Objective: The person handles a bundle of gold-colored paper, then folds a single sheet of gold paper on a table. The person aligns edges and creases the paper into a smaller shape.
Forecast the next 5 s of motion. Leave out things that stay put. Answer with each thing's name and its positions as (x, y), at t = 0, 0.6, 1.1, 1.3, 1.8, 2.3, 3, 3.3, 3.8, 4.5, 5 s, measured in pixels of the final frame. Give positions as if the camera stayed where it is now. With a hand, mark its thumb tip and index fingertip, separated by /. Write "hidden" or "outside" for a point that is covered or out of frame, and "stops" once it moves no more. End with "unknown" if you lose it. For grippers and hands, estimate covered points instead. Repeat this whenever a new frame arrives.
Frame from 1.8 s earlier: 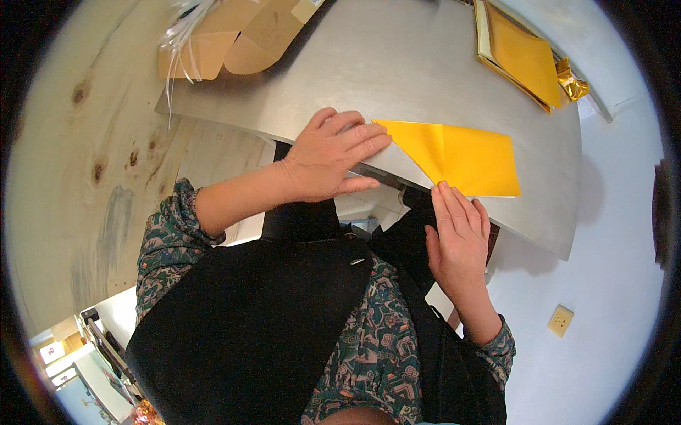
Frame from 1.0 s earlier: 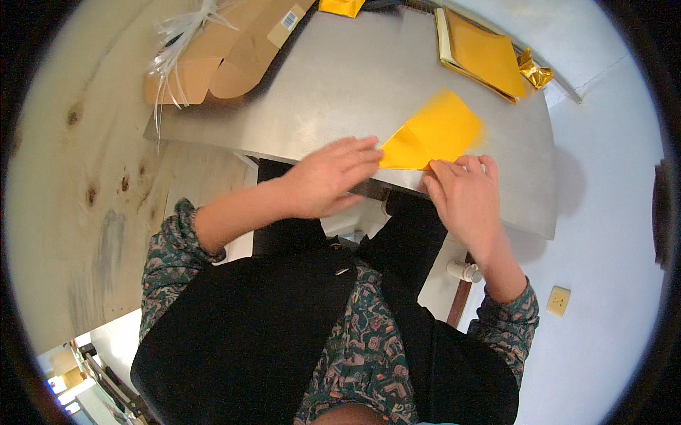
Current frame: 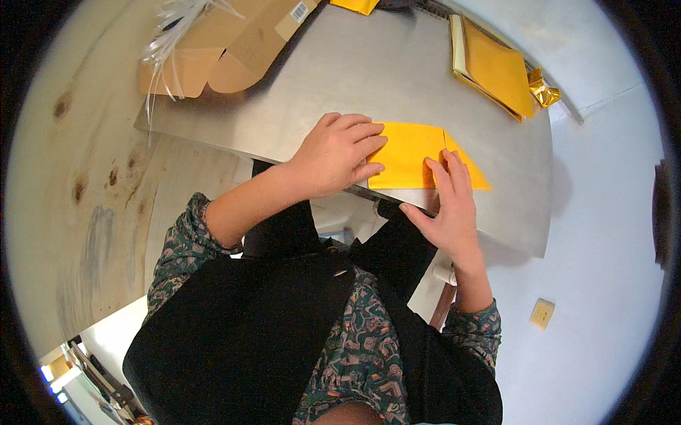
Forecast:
left hand: (375, 169)/(381, 138) (362, 186)/(373, 159) (359, 179)/(381, 152) (360, 181)/(381, 156) (354, 187)/(375, 158) (354, 192)/(376, 157) (354, 192)/(373, 157) (353, 190)/(373, 158) (350, 192)/(373, 159) (353, 192)/(371, 159) (352, 199)/(376, 158)
right hand: (408, 206)/(432, 161) (416, 204)/(425, 189) (434, 187)/(435, 188) (435, 188)/(436, 190) (437, 192)/(439, 195) (441, 192)/(444, 197) stops

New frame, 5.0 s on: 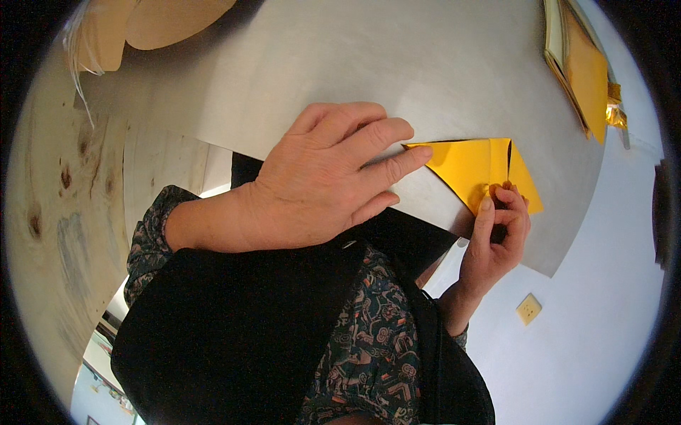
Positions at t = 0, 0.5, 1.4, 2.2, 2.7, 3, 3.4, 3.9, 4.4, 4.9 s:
single sheet of gold foil paper: (481, 170) (478, 167) (488, 165) (482, 159) (486, 164) (485, 164) (484, 158) (483, 161) (481, 163) (455, 181)
left hand: (373, 200)/(423, 155) (373, 189)/(408, 147) (364, 170)/(408, 129) (420, 244)/(467, 202) (372, 198)/(412, 146) (365, 184)/(401, 138) (411, 208)/(456, 178) (408, 210)/(457, 180) (410, 211)/(454, 179) (402, 196)/(438, 188)
right hand: (485, 201)/(487, 215) (481, 197)/(485, 213) (481, 185)/(490, 175) (480, 181)/(489, 171) (482, 183)/(490, 173) (480, 182)/(489, 173) (479, 182)/(488, 173) (445, 213)/(464, 194) (470, 230)/(481, 215) (452, 224)/(486, 199)

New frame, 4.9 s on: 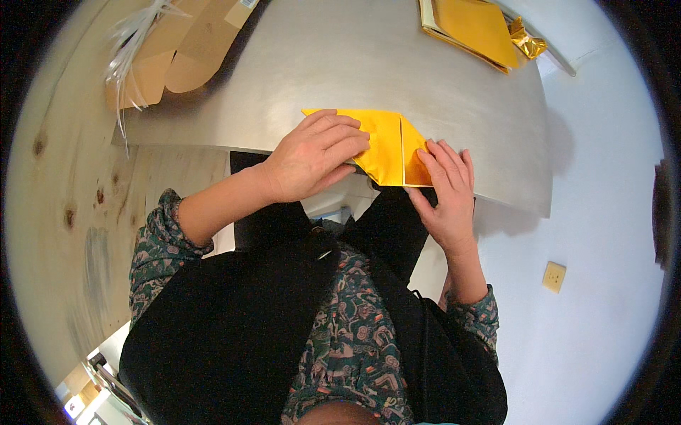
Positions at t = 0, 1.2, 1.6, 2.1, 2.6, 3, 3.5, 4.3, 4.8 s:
single sheet of gold foil paper: (385, 145) (392, 123) (390, 124) (382, 124) (383, 122) (379, 123) (373, 121) (390, 121) (388, 111)
left hand: (349, 168)/(367, 147) (373, 151)/(379, 104) (374, 153)/(378, 104) (381, 153)/(382, 102) (359, 155)/(361, 105) (300, 161)/(297, 109) (337, 160)/(348, 124) (343, 148)/(353, 113) (367, 188)/(374, 140)
right hand: (408, 188)/(421, 151) (385, 188)/(392, 149) (448, 169)/(456, 143) (396, 120)/(399, 92) (392, 119)/(393, 91) (393, 119)/(393, 90) (393, 121)/(393, 91) (408, 155)/(403, 133) (409, 101)/(403, 82)

